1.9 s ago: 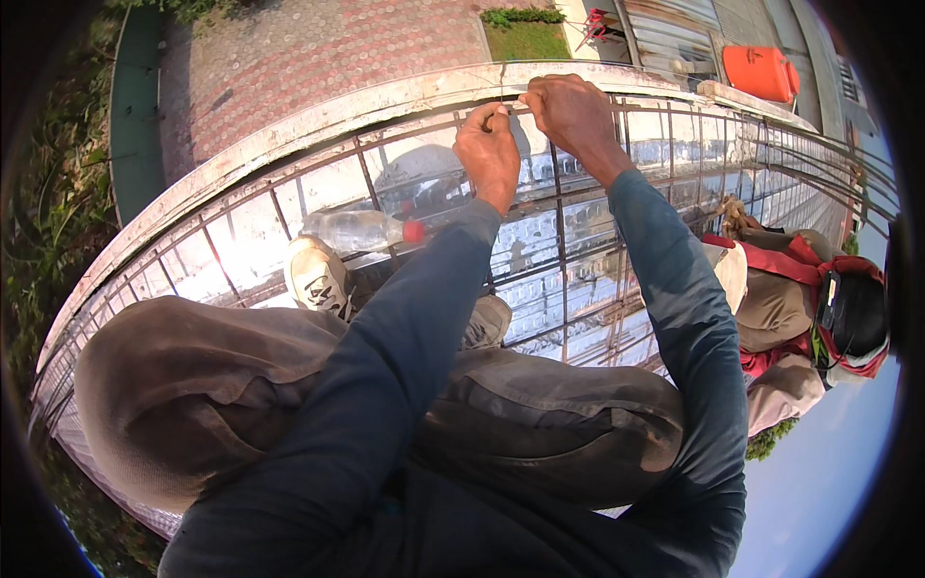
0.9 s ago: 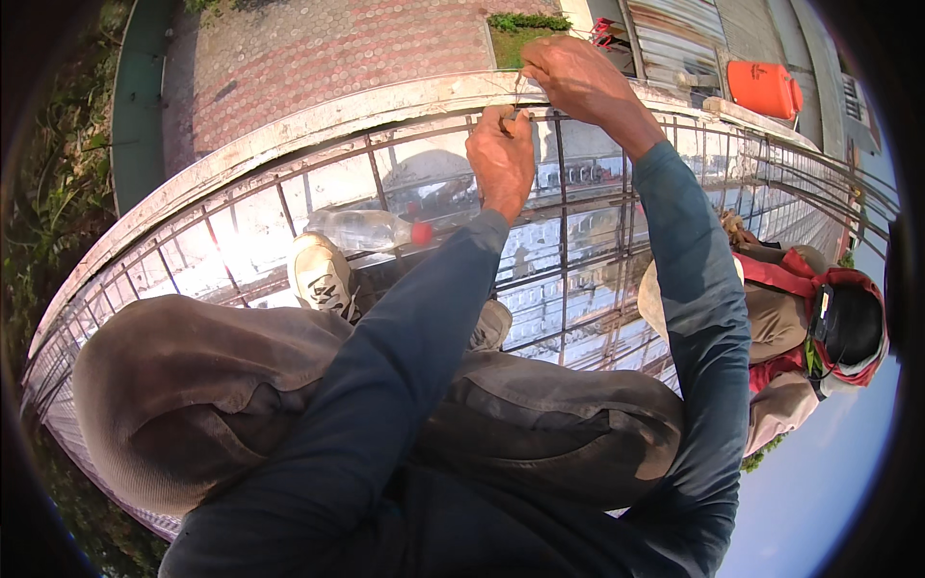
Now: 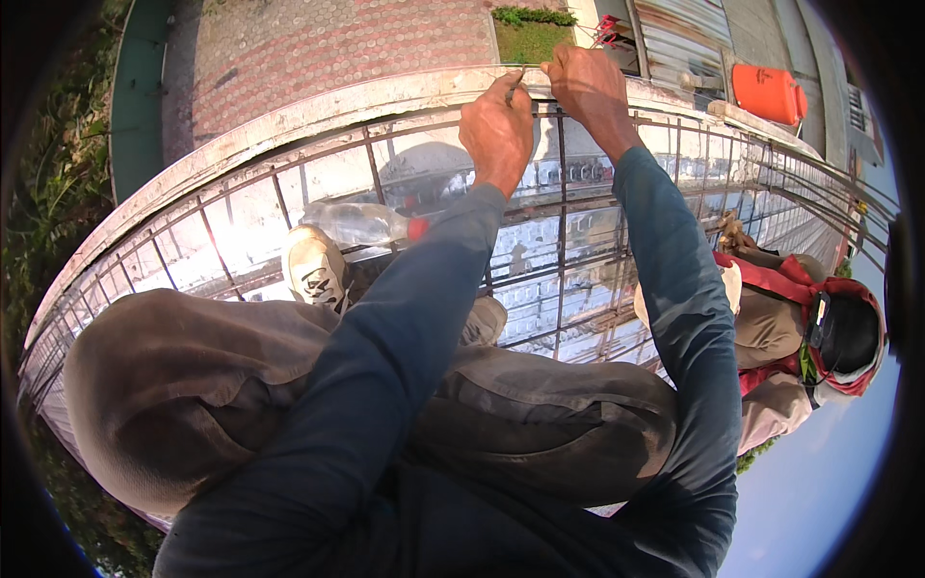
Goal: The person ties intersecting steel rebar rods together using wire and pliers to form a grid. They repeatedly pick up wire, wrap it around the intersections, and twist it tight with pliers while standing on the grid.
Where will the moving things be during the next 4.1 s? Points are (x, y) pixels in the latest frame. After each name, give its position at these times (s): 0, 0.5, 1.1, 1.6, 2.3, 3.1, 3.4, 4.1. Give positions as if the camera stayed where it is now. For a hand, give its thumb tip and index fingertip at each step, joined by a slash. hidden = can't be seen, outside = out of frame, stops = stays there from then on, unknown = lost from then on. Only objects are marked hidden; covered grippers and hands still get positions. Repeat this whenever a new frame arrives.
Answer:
thin steel tie wire: (525, 71) (500, 87) (518, 90) (521, 90) (512, 103) (514, 103) (518, 103) (522, 103)
left hand: (519, 91)/(516, 77) (499, 94)/(498, 79) (501, 93)/(493, 89) (512, 92)/(516, 107) (503, 103)/(508, 109) (511, 101)/(513, 103) (517, 100)/(517, 100) (518, 99)/(521, 103)
right hand: (545, 64)/(562, 70) (513, 89)/(510, 84) (538, 84)/(549, 91) (516, 104)/(511, 109) (513, 107)/(511, 121) (518, 110)/(523, 131) (517, 114)/(518, 125) (528, 116)/(529, 112)

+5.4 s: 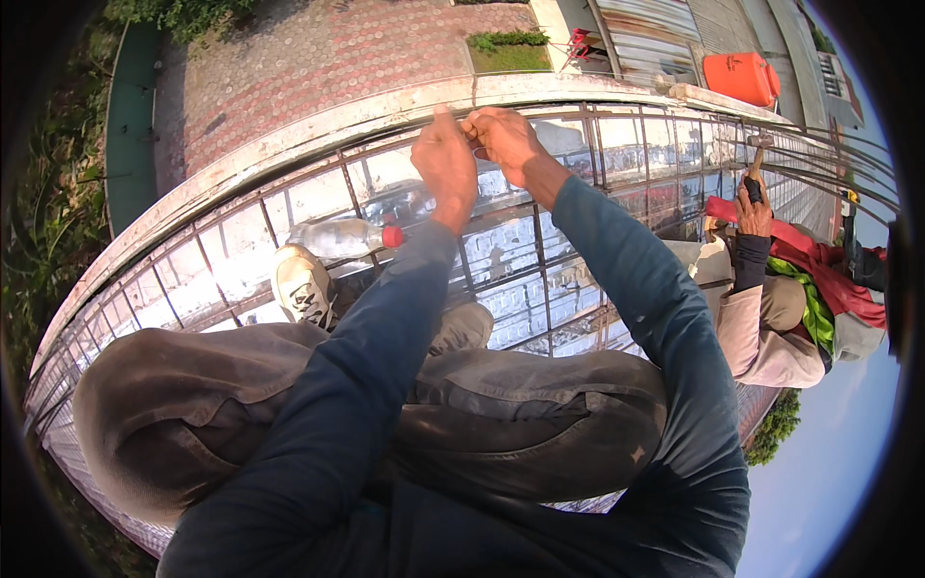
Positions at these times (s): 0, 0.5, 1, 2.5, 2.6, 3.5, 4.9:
thin steel tie wire: (465, 121) (468, 112) (444, 97) (460, 112) (457, 112) (457, 107) (462, 154)
left hand: (441, 108)/(465, 130) (458, 113)/(457, 118) (431, 97)/(427, 95) (433, 97)/(427, 95) (434, 100)/(426, 98) (430, 96)/(431, 99) (454, 174)/(449, 137)
right hand: (469, 113)/(462, 126) (465, 119)/(468, 127) (451, 92)/(464, 95) (474, 132)/(488, 130) (474, 135)/(487, 131) (487, 130)/(491, 127) (480, 189)/(488, 194)

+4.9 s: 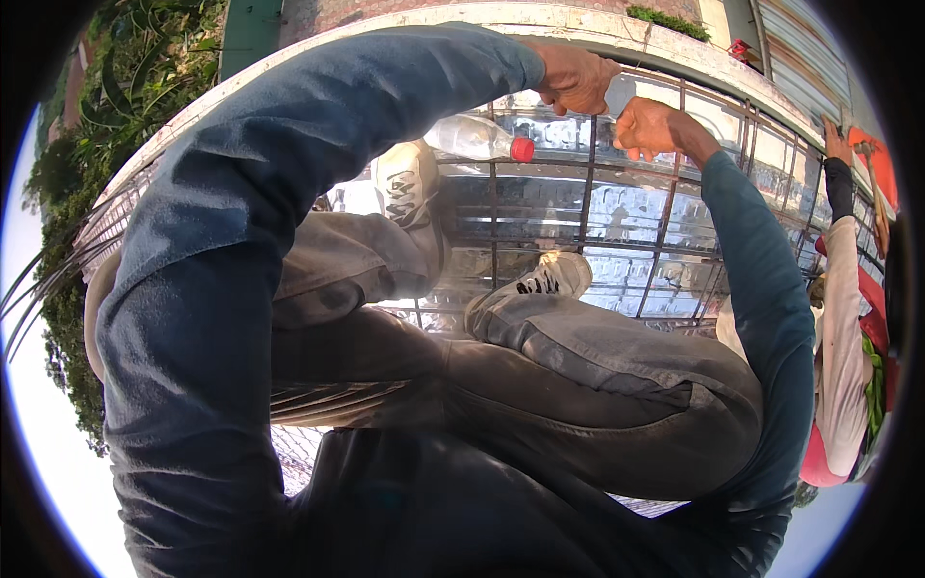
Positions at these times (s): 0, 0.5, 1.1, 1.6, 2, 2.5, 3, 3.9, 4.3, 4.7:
thin steel tie wire: (614, 98) hidden hidden (351, 193) (465, 129) (628, 142) (648, 163) (626, 115) (589, 119) (595, 96)
left hand: (604, 114)/(606, 77) (298, 198)/(287, 194) (345, 195)/(340, 207) (344, 208)/(349, 214) (477, 174)/(472, 192) (630, 179)/(614, 190) (644, 185)/(632, 197) (638, 160)/(618, 181) (614, 180)/(595, 189) (617, 126)/(617, 130)
right hand: (623, 143)/(628, 151) (592, 150)/(604, 157) (508, 113)/(524, 118) (464, 142)/(460, 137) (479, 161)/(446, 142) (642, 141)/(644, 162) (665, 159)/(678, 180) (766, 117)/(747, 126) unknown

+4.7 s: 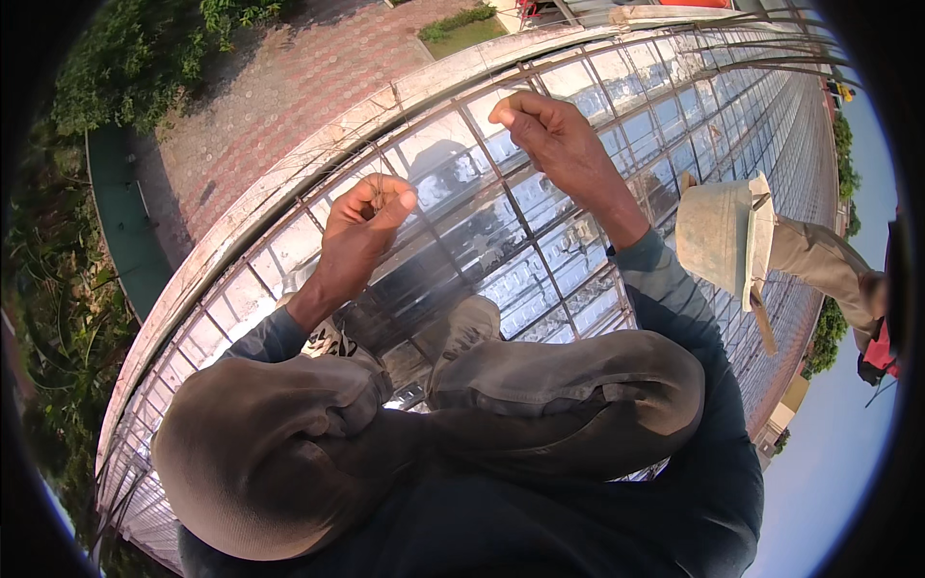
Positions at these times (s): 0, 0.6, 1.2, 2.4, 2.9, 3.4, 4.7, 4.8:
clear plastic bottle with red cap: (302, 276) (302, 276) (302, 276) (669, 213) (697, 234) (638, 210) (560, 190) (560, 190)
thin steel tie wire: (379, 188) (319, 182) (49, 415) outside (558, 572) (473, 462) (606, 196) (626, 184)
left hand: (408, 198)/(412, 198) (349, 192)/(382, 211) (53, 434)/(57, 424) (387, 575)/outside (566, 560)/(567, 562) (487, 458)/(485, 459) (517, 183)/(475, 140) (611, 186)/(579, 139)
right hand: (504, 115)/(501, 134) (468, 139)/(457, 147) (421, 207)/(407, 210) (703, 254)/(715, 244) (720, 242)/(727, 230) (680, 204)/(681, 185) (646, 193)/(649, 200) (665, 183)/(665, 197)

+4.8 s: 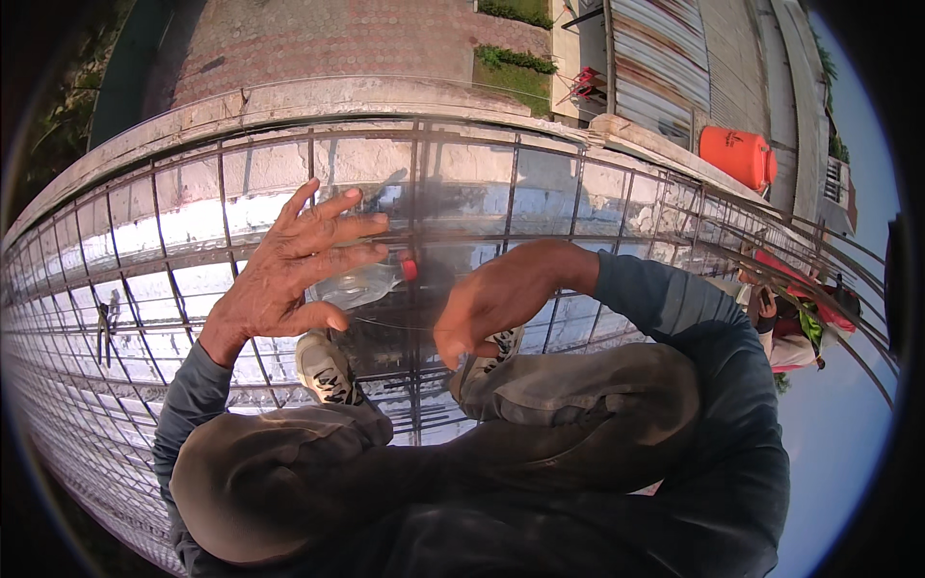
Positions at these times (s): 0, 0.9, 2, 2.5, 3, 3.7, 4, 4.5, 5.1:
thin steel tie wire: (405, 325) (484, 95) (518, 130) (554, 131) (570, 116) (583, 143) (516, 162) (431, 223) (439, 234)
left hand: (347, 328)/(376, 246) (383, 289)/(381, 280) (505, 138)/(500, 148) (524, 154)/(518, 159) (561, 150)/(565, 148) (588, 146)/(587, 157) (485, 168)/(482, 164) (113, 334)/(98, 311) (104, 325)/(96, 315)
right hand: (451, 354)/(458, 363) (591, 149)/(588, 124) (636, 163)/(569, 149) (610, 160)/(591, 147) (599, 120)/(601, 124) (590, 148)/(585, 148) (551, 168)/(537, 171) (458, 223)/(436, 223) (459, 234)/(441, 236)

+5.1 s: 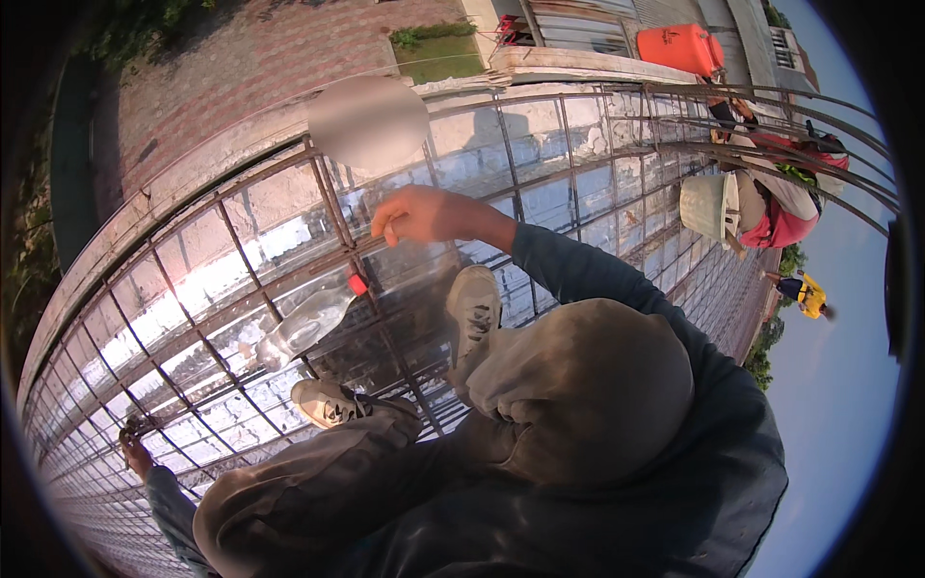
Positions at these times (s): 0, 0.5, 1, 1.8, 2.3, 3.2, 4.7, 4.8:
long-handled metal pliers: (132, 436) (137, 439) (159, 415) (356, 253) (425, 194) (432, 200) (456, 209) (458, 211)
thin steel tie wire: (376, 236) hidden hidden hidden (407, 112) (379, 182) (399, 220) (409, 216)
left hand: (129, 434)/(120, 428) (123, 425)/(116, 422) (125, 320)/(122, 311) (354, 158)/(330, 157) (402, 144)/(378, 138) (368, 193)/(364, 194) (398, 224)/(381, 246) (405, 223)/(386, 244)
right hand: (394, 228)/(380, 236) (373, 230)/(355, 237) (350, 240)/(330, 246) (389, 238)/(339, 218) (405, 208)/(394, 217) (458, 226)/(444, 214) (463, 237)/(468, 227) (466, 232)/(471, 222)

